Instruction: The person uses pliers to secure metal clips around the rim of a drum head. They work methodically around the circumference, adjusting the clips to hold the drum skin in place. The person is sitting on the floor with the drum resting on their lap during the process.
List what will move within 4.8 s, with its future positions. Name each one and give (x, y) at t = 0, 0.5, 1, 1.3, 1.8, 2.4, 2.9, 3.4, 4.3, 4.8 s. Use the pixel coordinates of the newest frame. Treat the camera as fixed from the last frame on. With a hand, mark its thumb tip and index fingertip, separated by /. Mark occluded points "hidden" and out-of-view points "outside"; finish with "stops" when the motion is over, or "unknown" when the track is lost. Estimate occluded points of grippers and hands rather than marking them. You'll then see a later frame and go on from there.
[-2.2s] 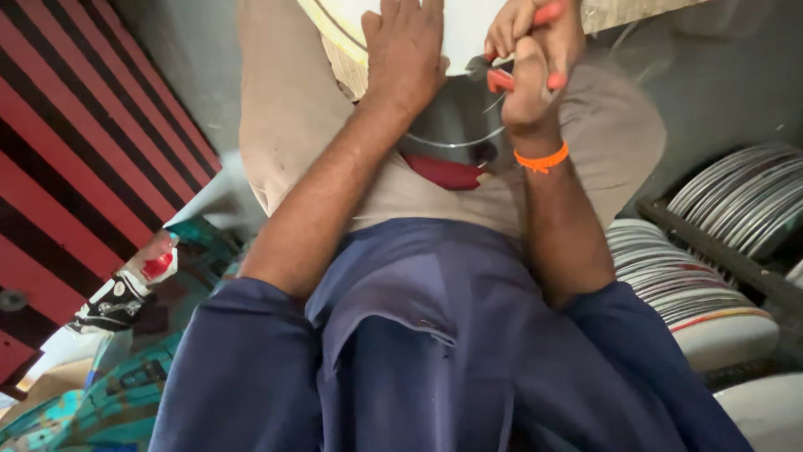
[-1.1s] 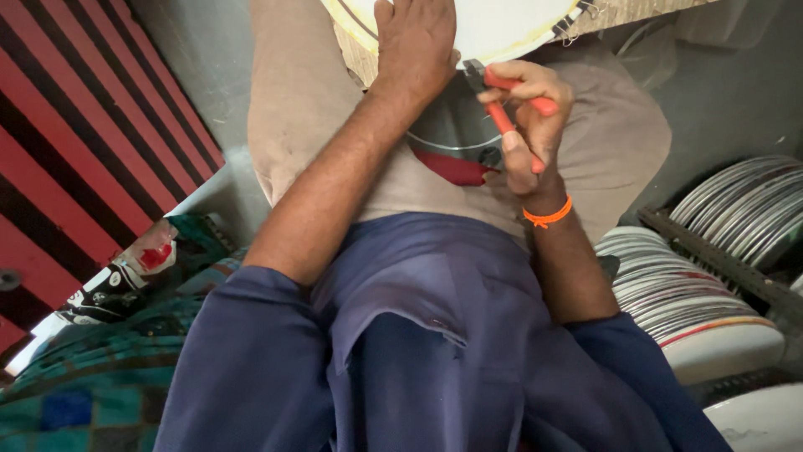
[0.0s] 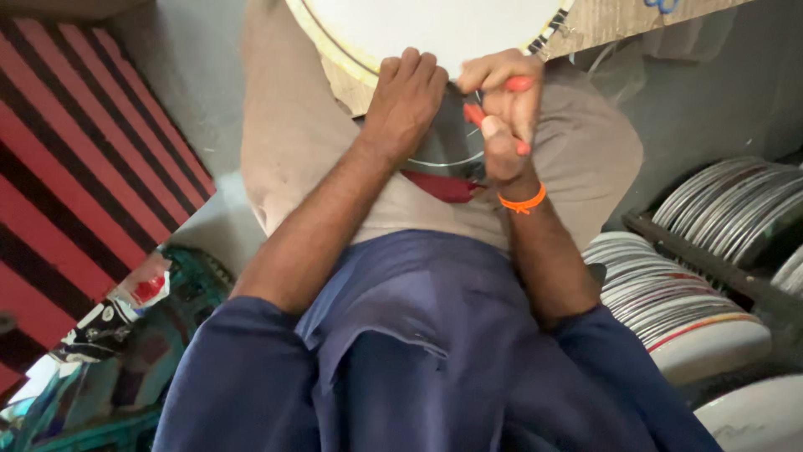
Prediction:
red-handled pliers: (483, 100) (489, 88) (497, 79) (499, 86) (499, 90) (502, 90) (488, 102) (484, 86) (478, 101) (486, 83)
white drum head with yellowish rim: (429, 23) (402, 20) (416, 32) (416, 33) (425, 41) (426, 35) (422, 32) stops
left hand: (435, 94)/(437, 84) (431, 110)/(441, 91) (438, 96)/(437, 87) (427, 109)/(439, 92) (447, 80)/(450, 47) (436, 95)/(442, 87) (437, 84)/(440, 81) (437, 95)/(443, 78) (447, 95)/(441, 90) (441, 119)/(446, 92)
right hand: (485, 118)/(497, 78) (502, 61)/(509, 53) (530, 46)/(529, 52) (529, 69)/(528, 62) (516, 90)/(518, 81) (529, 95)/(531, 69) (506, 127)/(524, 70) (498, 69)/(500, 57) (485, 108)/(496, 71) (496, 38)/(504, 37)

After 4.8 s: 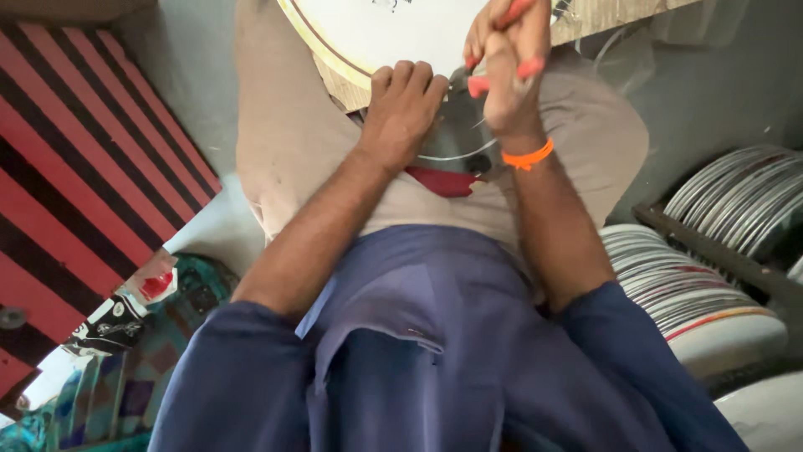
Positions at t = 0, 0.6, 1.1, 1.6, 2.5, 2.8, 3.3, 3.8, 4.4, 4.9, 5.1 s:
red-handled pliers: (481, 77) (488, 88) (488, 95) (495, 79) (477, 95) (468, 93) (487, 79) (489, 97) (506, 73) (498, 70) (502, 78)
white drum head with yellowish rim: (412, 30) (423, 28) (411, 28) (414, 23) (411, 31) (413, 27) outside (404, 20) (410, 28) (406, 29) (400, 31)
left hand: (438, 114)/(442, 86) (436, 69)/(438, 68) (441, 76)/(438, 69) (440, 81)/(440, 74) (431, 80)/(436, 74) (430, 81)/(435, 73) (436, 91)/(440, 81) (433, 103)/(446, 79) (447, 111)/(448, 69) (431, 89)/(437, 76) (432, 61)/(438, 48)
right hand: (489, 30)/(497, 29) (503, 105)/(512, 70) (506, 101)/(510, 71) (515, 97)/(520, 61) (495, 135)/(515, 61) (473, 109)/(477, 79) (507, 46)/(504, 32) (510, 104)/(521, 68) (513, 58)/(525, 39) (533, 39)/(528, 33) (535, 44)/(533, 44)

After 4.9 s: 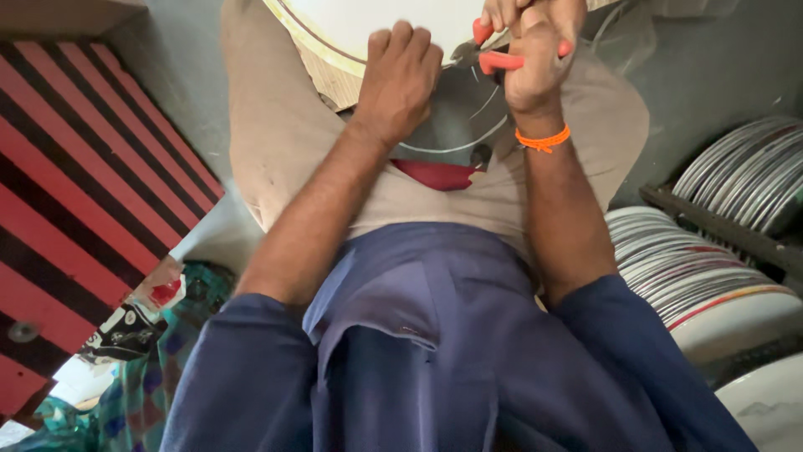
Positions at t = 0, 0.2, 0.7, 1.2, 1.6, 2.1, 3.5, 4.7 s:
red-handled pliers: (492, 50) (497, 58) (499, 51) (496, 72) (496, 75) (472, 90) (463, 75) (467, 80)
white drum head with yellowish rim: (399, 18) (394, 20) (401, 14) (399, 18) (415, 18) (424, 29) (414, 13) (388, 19)
left hand: (427, 77)/(432, 63) (427, 48)/(432, 35) (438, 84)/(433, 72) (431, 66)/(427, 60) (424, 56)/(407, 18) (413, 55)/(411, 30) (424, 88)/(430, 67) (432, 94)/(433, 77)
right hand: (524, 15)/(520, 10) (527, 20)/(526, 20) (531, 15)/(529, 15) (514, 52)/(517, 42) (527, 93)/(554, 47) (488, 114)/(503, 75) (470, 60)/(478, 42) (456, 77)/(449, 64)

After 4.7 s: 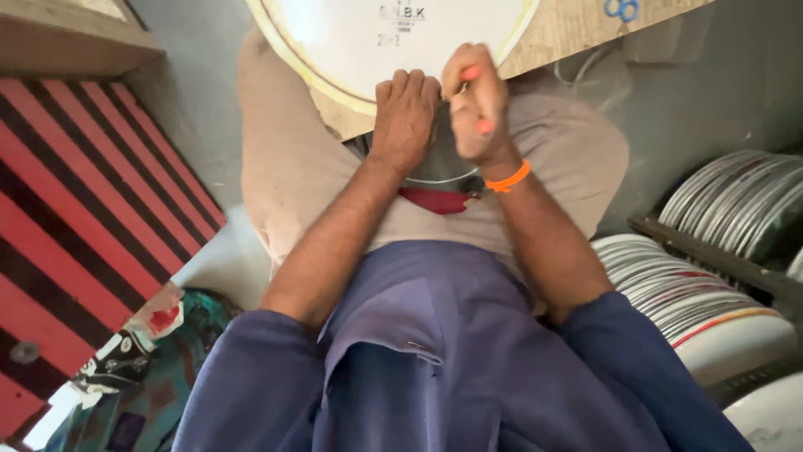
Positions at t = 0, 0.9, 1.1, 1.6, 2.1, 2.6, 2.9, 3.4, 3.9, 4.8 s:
red-handled pliers: (469, 90) (488, 84) (490, 90) (484, 96) (479, 80) (472, 82) (466, 81) (469, 85) (465, 75) (490, 68)
white drum head with yellowish rim: (394, 35) (400, 44) (401, 38) (412, 41) (417, 36) (405, 31) (417, 30) (407, 38) (392, 35) (407, 30)
left hand: (434, 105)/(436, 90) (433, 69)/(433, 72) (429, 72)/(431, 74) (427, 75)/(424, 52) (433, 88)/(433, 77) (423, 109)/(431, 91) (431, 89)/(438, 71) (430, 113)/(437, 95) (437, 95)/(440, 78) (435, 97)/(435, 84)
right hand: (459, 88)/(453, 76) (499, 69)/(504, 53) (514, 89)/(512, 66) (494, 117)/(512, 68) (485, 76)/(490, 51) (486, 58)/(491, 35) (491, 92)/(483, 44) (476, 62)/(479, 50) (471, 74)/(461, 50) (528, 27)/(526, 21)

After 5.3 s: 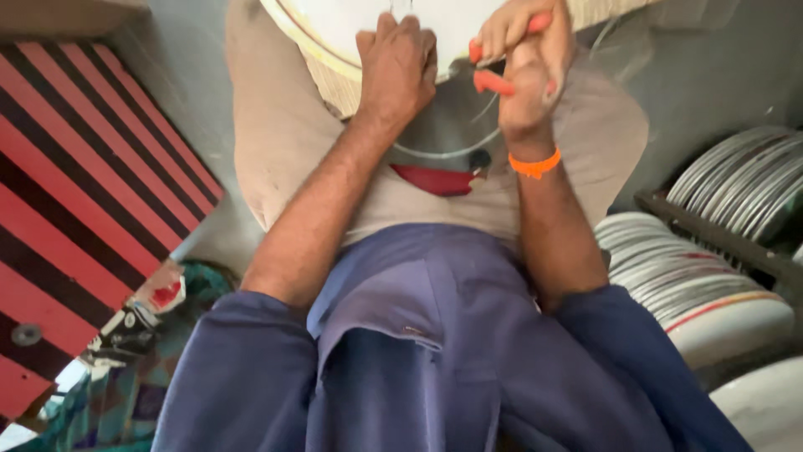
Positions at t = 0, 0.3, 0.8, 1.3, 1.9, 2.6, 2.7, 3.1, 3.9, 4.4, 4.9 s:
red-handled pliers: (487, 69) (491, 67) (464, 83) (480, 70) (466, 85) (465, 86) (465, 87) (485, 57) (479, 71) (480, 81) (467, 86)
white drum head with yellowish rim: (399, 20) (398, 23) (405, 13) (412, 22) (419, 8) (385, 11) (385, 7) (390, 7) (387, 27) (395, 23) (402, 26)
left hand: (430, 61)/(429, 59) (424, 61)/(416, 23) (417, 58)/(409, 21) (431, 85)/(433, 84) (426, 93)/(433, 71) (433, 94)/(435, 77) (433, 95)/(437, 76) (440, 102)/(435, 64) (424, 75)/(424, 72) (420, 69)/(398, 15) (413, 67)/(402, 14)
right hand: (511, 41)/(512, 37) (529, 83)/(547, 35) (473, 96)/(476, 71) (505, 39)/(500, 29) (475, 77)/(476, 58) (479, 75)/(472, 51) (474, 68)/(465, 60) (498, 22)/(491, 20) (506, 49)/(505, 39) (501, 103)/(519, 55) (480, 123)/(496, 69)

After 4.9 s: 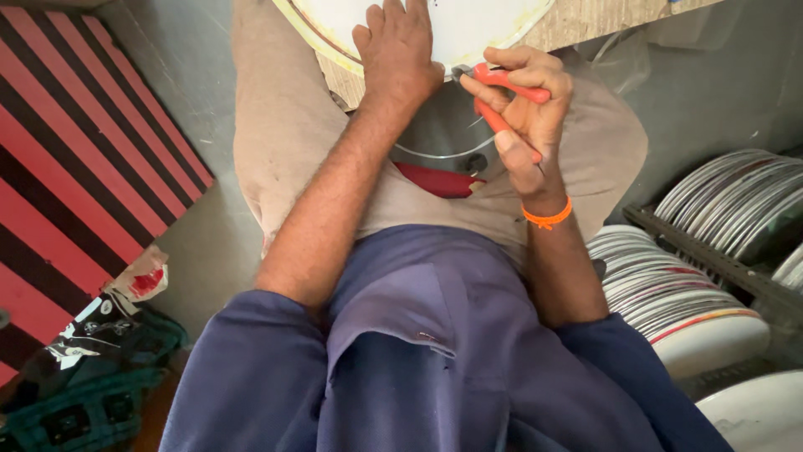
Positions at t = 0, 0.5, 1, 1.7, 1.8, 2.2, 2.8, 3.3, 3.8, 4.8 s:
red-handled pliers: (488, 93) (474, 90) (488, 88) (465, 92) (466, 87) (471, 65) (527, 97) (481, 76) (482, 70) (492, 69)
white drum head with yellowish rim: (417, 23) (422, 24) (429, 25) outside outside outside (408, 17) (415, 23) (412, 29) (424, 26)
left hand: (425, 65)/(418, 10) (424, 62)/(417, 13) (447, 92)/(445, 88) (439, 88)/(434, 72) (437, 91)/(435, 75) (420, 96)/(428, 73) (400, 67)/(408, 54) (409, 69)/(421, 59) (419, 86)/(432, 71) (430, 83)/(432, 78)
right hand: (498, 132)/(520, 78) (485, 119)/(487, 72) (504, 70)/(508, 58) (448, 91)/(451, 74) (449, 79)/(454, 66) (455, 70)/(454, 48) (583, 123)/(590, 80) (510, 103)/(518, 53) (500, 56)/(489, 45) (582, 43)/outside

